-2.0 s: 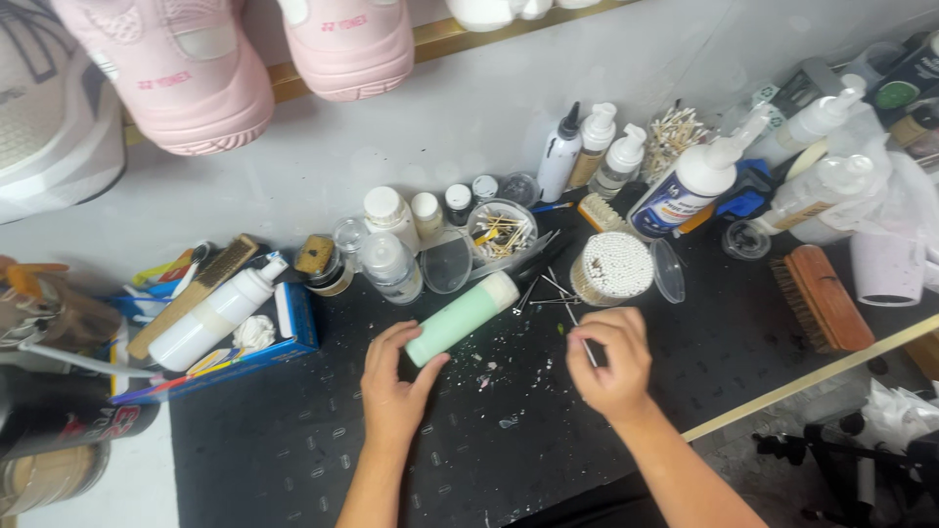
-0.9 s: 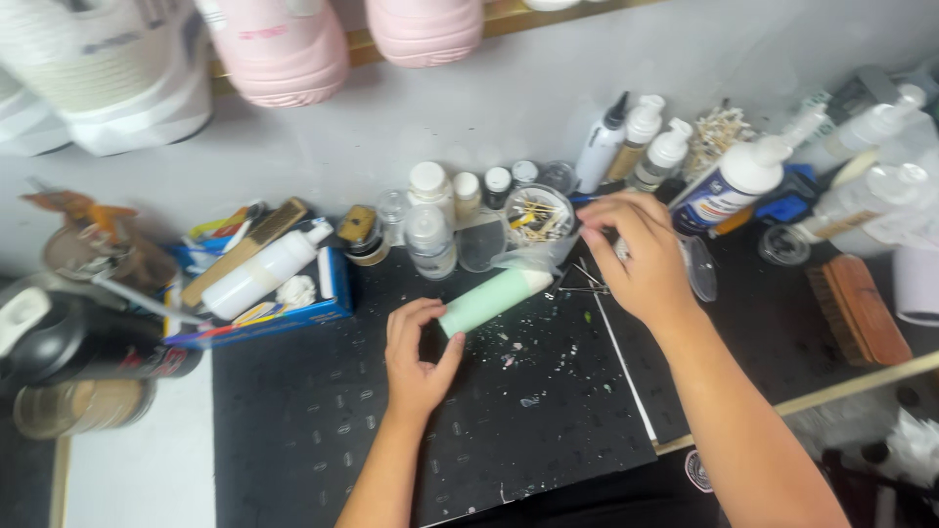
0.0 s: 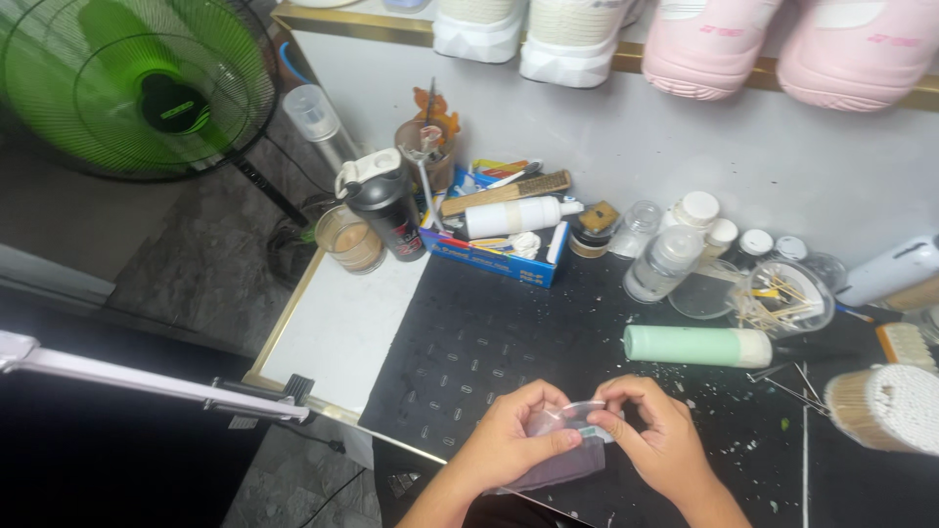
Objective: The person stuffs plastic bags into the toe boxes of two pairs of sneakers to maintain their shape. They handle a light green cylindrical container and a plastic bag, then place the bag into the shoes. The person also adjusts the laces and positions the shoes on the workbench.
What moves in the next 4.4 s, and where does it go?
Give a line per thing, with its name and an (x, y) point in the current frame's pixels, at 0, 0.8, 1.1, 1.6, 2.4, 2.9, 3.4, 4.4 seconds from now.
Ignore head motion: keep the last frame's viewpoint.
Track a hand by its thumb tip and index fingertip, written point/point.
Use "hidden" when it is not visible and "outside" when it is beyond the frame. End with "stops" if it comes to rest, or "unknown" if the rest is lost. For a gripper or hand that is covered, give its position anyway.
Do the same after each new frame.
light green hand pump with black nozzle: (712, 348) (702, 389) (660, 359) (661, 372) (638, 484) (685, 478) (629, 521) outside
clear inflatable plastic bag: (569, 425) (513, 377) (514, 388) (506, 406) (591, 371) (621, 407) (647, 362) (663, 413)
left hand: (572, 437)/(561, 414) (489, 345)/(491, 335) (505, 339)/(506, 329) (490, 350)/(495, 336) (581, 335)/(568, 316) (581, 364)/(583, 354) (591, 359)/(592, 332) (604, 381)/(607, 377)
right hand: (604, 411)/(615, 386) (701, 398)/(725, 392) (668, 425)/(704, 396) (682, 344)/(711, 350) (618, 416)/(637, 376) (648, 386)/(666, 362) (619, 429)/(613, 389) (608, 430)/(614, 394)

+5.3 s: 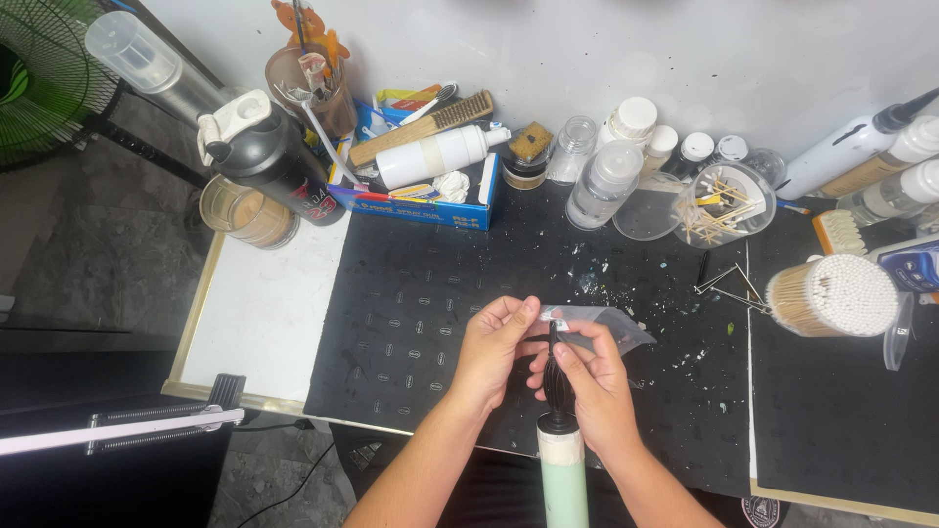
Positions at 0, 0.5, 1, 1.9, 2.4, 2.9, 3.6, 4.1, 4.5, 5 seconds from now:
light green hand pump with black nozzle: (562, 462) (564, 466) (568, 466) (570, 474) (577, 472) (598, 410) (538, 350) (539, 352) (539, 364) (527, 356)
clear inflatable plastic bag: (603, 327) (604, 337) (596, 330) (587, 339) (592, 340) (715, 310) (903, 295) (874, 308) (884, 302) (884, 308)
left hand: (531, 301)/(534, 318) (551, 334)/(539, 315) (563, 359)/(546, 331) (561, 358)/(540, 326) (574, 372)/(553, 340) (606, 461)/(573, 375) (530, 386)/(526, 326) (531, 393)/(527, 331) (526, 400)/(522, 339) (519, 396)/(513, 330)
right hand: (561, 349)/(559, 330) (567, 352)/(560, 346) (579, 343)/(569, 335) (581, 354)/(574, 351) (587, 359)/(578, 344) (674, 292)/(656, 334) (809, 261)/(780, 314) (785, 278)/(752, 324) (808, 280)/(776, 325) (808, 282)/(765, 322)

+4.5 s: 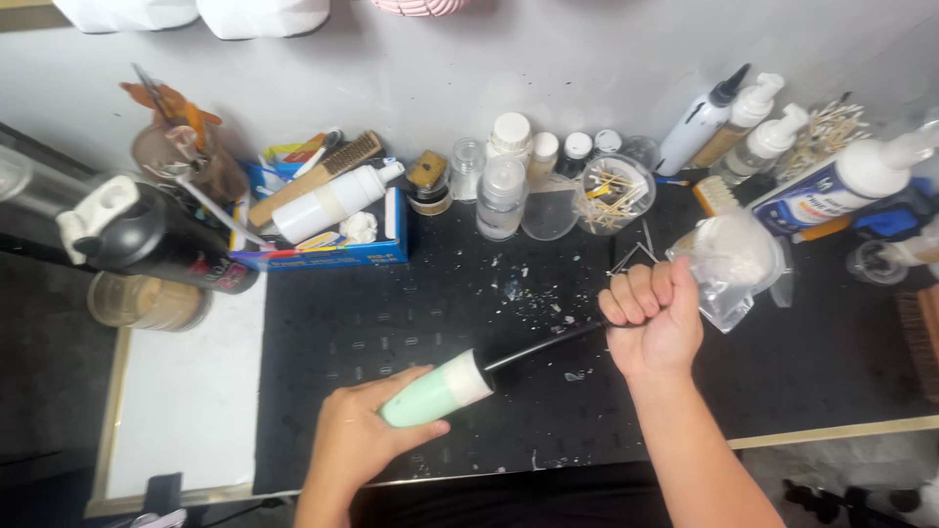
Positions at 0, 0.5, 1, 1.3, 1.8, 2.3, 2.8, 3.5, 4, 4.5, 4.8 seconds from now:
light green hand pump with black nozzle: (446, 389) (430, 384) (402, 386) (447, 382) (386, 400) (391, 395) (351, 364) (334, 274) stops
clear inflatable plastic bag: (729, 267) (730, 273) (674, 286) (615, 318) (563, 319) (563, 304) (623, 276) (545, 299) (549, 292) (545, 299) (583, 295)
pink sneaker with white tag: hidden hidden hidden hidden hidden hidden hidden outside outside outside (566, 96)
pink sneaker: (420, 6) (420, 6) (420, 6) (420, 6) (420, 6) (420, 6) (420, 6) (420, 6) outside outside outside
left hand: (447, 426)/(434, 365) (436, 425)/(421, 358) (403, 424)/(385, 361) (443, 415)/(428, 356) (450, 382)/(450, 340) (468, 368)/(457, 331) (417, 315)/(393, 298) (466, 82)/(427, 15) outside outside (328, 220)/(257, 191)
right hand: (670, 258)/(654, 304) (670, 260)/(643, 303) (622, 269)/(599, 311) (561, 306)/(540, 344) (506, 360)/(512, 287) (563, 298)/(554, 275) (629, 278)/(623, 253) (545, 312)/(547, 273) (549, 305)/(549, 267) (543, 308)/(545, 273) (585, 311)/(589, 274)

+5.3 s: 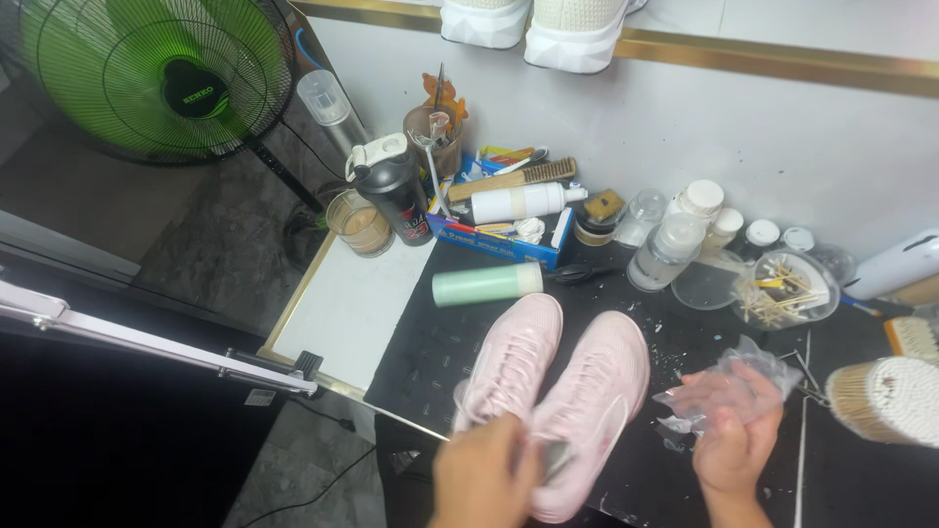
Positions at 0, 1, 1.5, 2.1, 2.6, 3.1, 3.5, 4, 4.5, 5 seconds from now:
clear inflatable plastic bag: (729, 389) (828, 413) (833, 441) (812, 443) (807, 440) (806, 436) (799, 431) (808, 431) (810, 428) (804, 415)
pink sneaker with white tag: (590, 411) (643, 404) (669, 356) (659, 354) (683, 358) (656, 353) (683, 348) (680, 357) (678, 358) (661, 357)
pink sneaker: (506, 374) (546, 415) stops
left hand: (539, 453)/(519, 439) (682, 430)/(665, 390) (725, 351)/(704, 340) (707, 389)/(708, 376) (692, 301)/(689, 327) (624, 254)/(600, 238) (711, 357)/(751, 340) (734, 323)/(727, 306) (705, 353)/(704, 349) (702, 372)/(675, 341)
right hand: (724, 410)/(739, 370) (851, 444)/(839, 405) (882, 473)/(832, 402) (822, 478)/(795, 411) (819, 476)/(814, 416) (825, 474)/(816, 412) (824, 466)/(812, 407) (841, 466)/(814, 401) (839, 461)/(838, 411) (781, 438)/(813, 396)

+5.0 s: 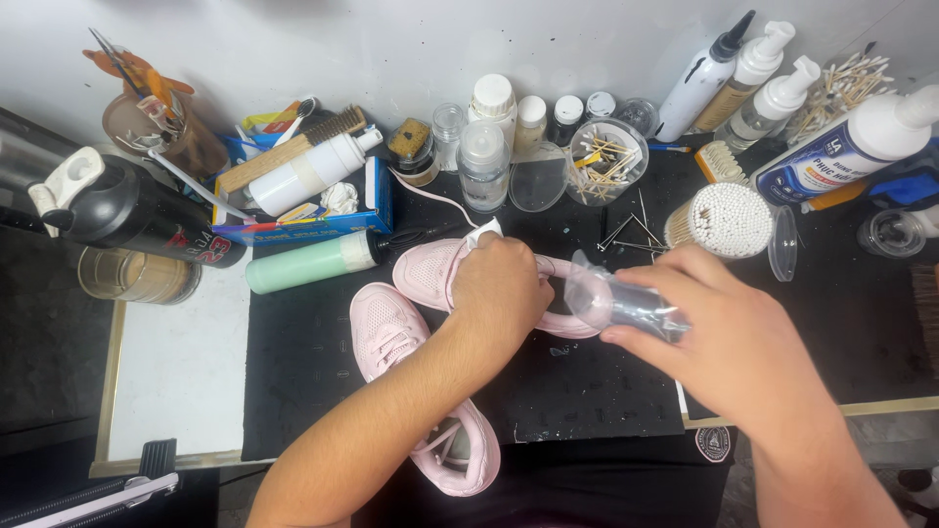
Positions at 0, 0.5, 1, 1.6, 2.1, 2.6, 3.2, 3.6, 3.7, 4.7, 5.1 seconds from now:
clear inflatable plastic bag: (619, 304) (553, 289) (552, 300) hidden hidden hidden hidden hidden hidden hidden hidden
left hand: (541, 286)/(508, 265) (527, 281)/(509, 275) (526, 292)/(512, 292) (538, 284)/(526, 286) (469, 342)/(473, 248) (469, 341)/(481, 251) (470, 339)/(480, 252) (469, 339)/(477, 251) (468, 339)/(477, 251) (464, 337)/(482, 251) (462, 339)/(485, 254)
right hand: (607, 336)/(622, 280) (562, 320)/(555, 276) (563, 311)/(578, 279) (544, 288)/(565, 266) (568, 290)/(565, 249) (552, 280)/(562, 260) (559, 290)/(572, 306) (547, 290)/(550, 301) (546, 289)/(545, 302) (536, 291)/(523, 293) (542, 298)/(530, 289)

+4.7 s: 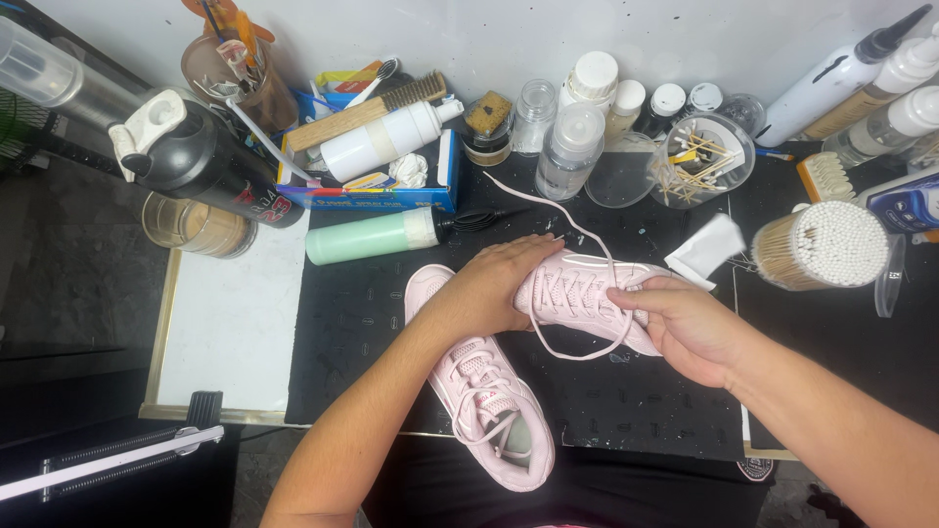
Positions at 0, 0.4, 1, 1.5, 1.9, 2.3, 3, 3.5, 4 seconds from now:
pink sneaker with white tag: (587, 295) (589, 296) (589, 294) (601, 305) (599, 292) (613, 293) (625, 298) (609, 293) (599, 289)
left hand: (528, 327)/(561, 240) (526, 329)/(564, 244) (563, 261)/(560, 253) (573, 217)/(591, 210) (595, 217)/(590, 247) (616, 251)/(638, 189) (682, 263)/(693, 246) (660, 308)/(662, 283) (674, 313)/(664, 303)
right hand: (617, 291)/(597, 289) (621, 298)/(604, 286) (654, 271)/(651, 241) (611, 269)/(593, 222) (667, 227)/(664, 197) (818, 283)/(813, 243) (848, 279)/(848, 255) (735, 320)/(726, 298) (717, 341)/(721, 312)

